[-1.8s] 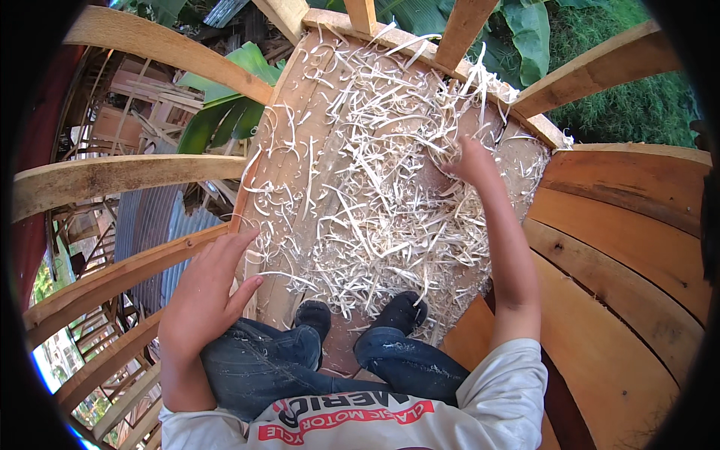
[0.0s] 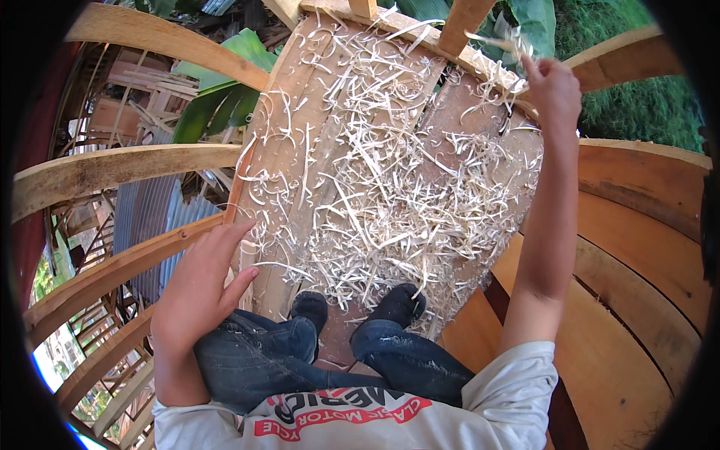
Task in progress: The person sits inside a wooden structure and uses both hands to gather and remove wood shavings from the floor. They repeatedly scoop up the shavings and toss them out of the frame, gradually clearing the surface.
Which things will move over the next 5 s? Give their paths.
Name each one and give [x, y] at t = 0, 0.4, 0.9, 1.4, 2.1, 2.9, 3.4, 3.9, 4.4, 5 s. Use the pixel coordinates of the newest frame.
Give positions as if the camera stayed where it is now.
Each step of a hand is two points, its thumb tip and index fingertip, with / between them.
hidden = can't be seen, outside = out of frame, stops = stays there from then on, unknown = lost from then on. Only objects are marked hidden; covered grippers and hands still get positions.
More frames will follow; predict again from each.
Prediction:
pale curly wood shavings: [512, 47] [387, 192] [376, 159] [370, 176] [322, 240] [298, 248] [299, 241] [295, 271] [391, 144] [398, 210]
left hand: [249, 274]/[247, 223] [241, 278]/[241, 227] [241, 282]/[240, 232] stops
right hand: [520, 59]/[539, 65] [397, 202]/[404, 183] [374, 179]/[376, 167] [370, 182]/[374, 177] [330, 245]/[328, 239] [306, 253]/[307, 245] [319, 257]/[319, 249] [312, 272]/[312, 268] [399, 161]/[396, 158] [450, 152]/[454, 136]

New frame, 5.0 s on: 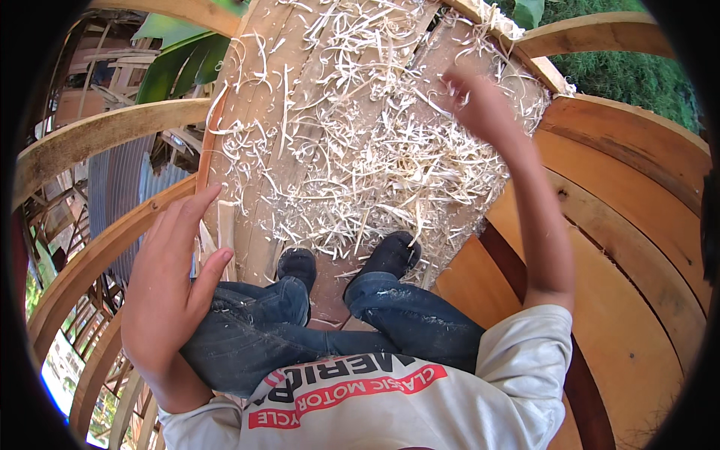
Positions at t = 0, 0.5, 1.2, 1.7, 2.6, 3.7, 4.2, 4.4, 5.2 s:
pale curly wood shavings: [394, 152] [422, 144] [421, 128] [399, 188] [491, 49] [474, 143] [476, 83] [480, 56] [493, 13]
right hand: [451, 91]/[454, 75] [435, 151]/[435, 146] [443, 144]/[438, 136] [398, 219]/[402, 201] [494, 37]/[508, 32] [478, 137]/[483, 122] [478, 69]/[504, 61] [464, 72]/[483, 67] [474, 25]/[493, 8]

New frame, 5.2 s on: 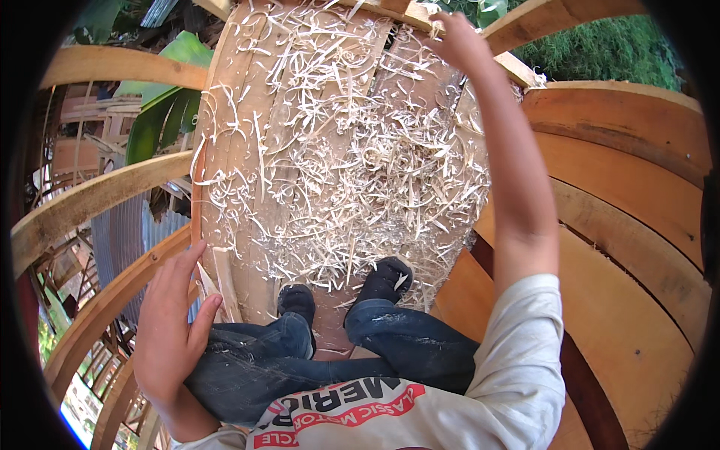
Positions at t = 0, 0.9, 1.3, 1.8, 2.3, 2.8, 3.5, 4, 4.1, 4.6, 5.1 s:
pale curly wood shavings: [433, 22] [382, 154] [382, 154] [442, 193] [442, 195] [366, 166] [366, 166] [313, 59] [307, 65] [363, 85] [319, 167]
left hand: [210, 298]/[198, 246] [204, 295]/[190, 244] [204, 307]/[189, 257] [210, 314]/[199, 261] [204, 321]/[193, 267] [204, 313]/[188, 260] [213, 310]/[198, 256] [226, 324]/[206, 266] [225, 323]/[205, 265] [226, 329]/[204, 273] [214, 327]/[196, 269]
right hand: [427, 37]/[443, 14] [477, 43]/[484, 30] [447, 118]/[477, 85] [444, 209]/[457, 167] [446, 204]/[449, 189] outside [367, 108]/[405, 76] [296, 96]/[314, 40] [296, 97]/[304, 50] [386, 64]/[393, 60] [336, 33]/[350, 5]

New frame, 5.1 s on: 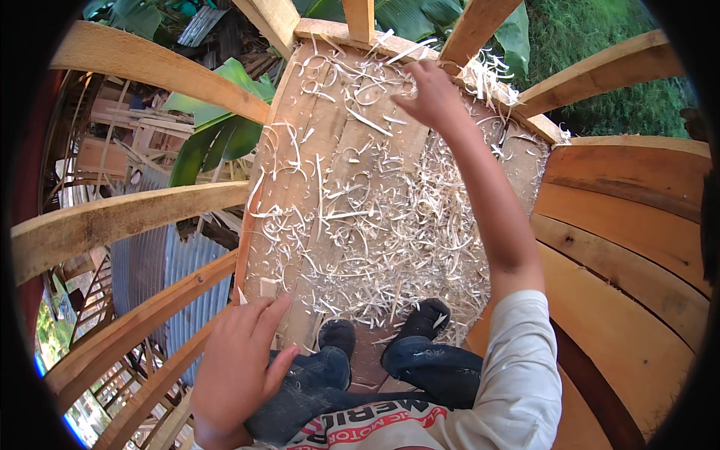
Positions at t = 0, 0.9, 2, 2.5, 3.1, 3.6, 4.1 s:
pale curly wood shavings: [405, 219] [356, 162] [282, 195] [310, 265] [433, 129] [397, 233] [364, 249]
left hand: [292, 353]/[282, 299] [275, 349]/[265, 296] [282, 364]/[271, 311] [286, 365]/[274, 311] [283, 358]/[272, 305] [293, 351]/[282, 298] [290, 352]/[277, 301]
right hand: [400, 92]/[412, 65] [365, 168]/[367, 162] [262, 207]/[275, 160] [302, 280]/[295, 251] [429, 145]/[443, 124] [362, 221]/[380, 166] [363, 239]/[359, 232]

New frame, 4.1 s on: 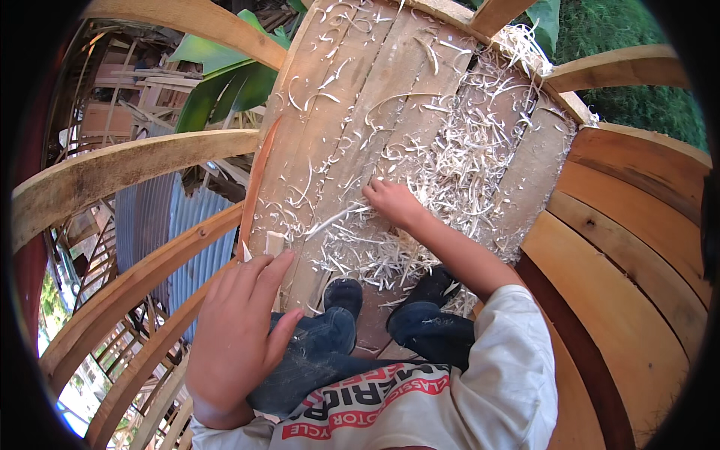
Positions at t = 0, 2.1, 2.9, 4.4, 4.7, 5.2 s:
pale curly wood shavings: [377, 205] [465, 160] [443, 203] [443, 203] [481, 261] [522, 159]
left hand: [296, 315]/[284, 256] [289, 311]/[286, 250] [285, 309]/[280, 250] [280, 309]/[278, 254] [287, 313]/[285, 256] [287, 314]/[288, 253]
right hand: [377, 195]/[373, 187] [469, 181]/[474, 156] unknown

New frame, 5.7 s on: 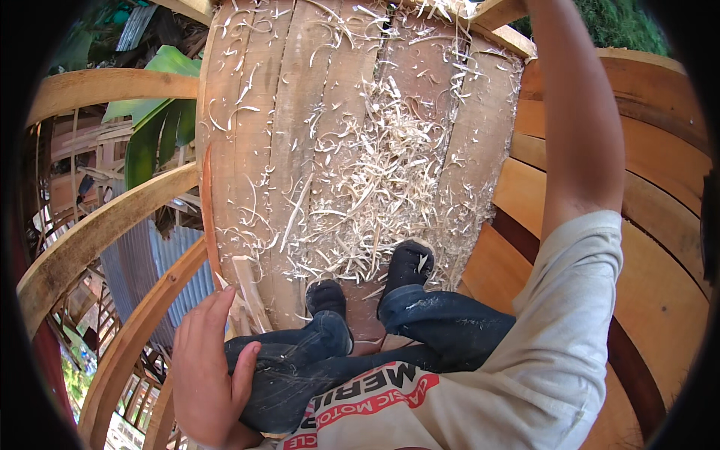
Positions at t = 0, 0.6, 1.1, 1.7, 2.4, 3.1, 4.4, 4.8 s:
pale curly wood shavings: [382, 180] outside outside outside [371, 172] [407, 85] [353, 209] [360, 245]
left hand: [250, 350]/[227, 294] [250, 343]/[229, 291] [251, 348]/[227, 297] [253, 341]/[230, 288] [255, 343]/[232, 290] [259, 335]/[236, 283] [262, 334]/[239, 280] [263, 332]/[240, 275]

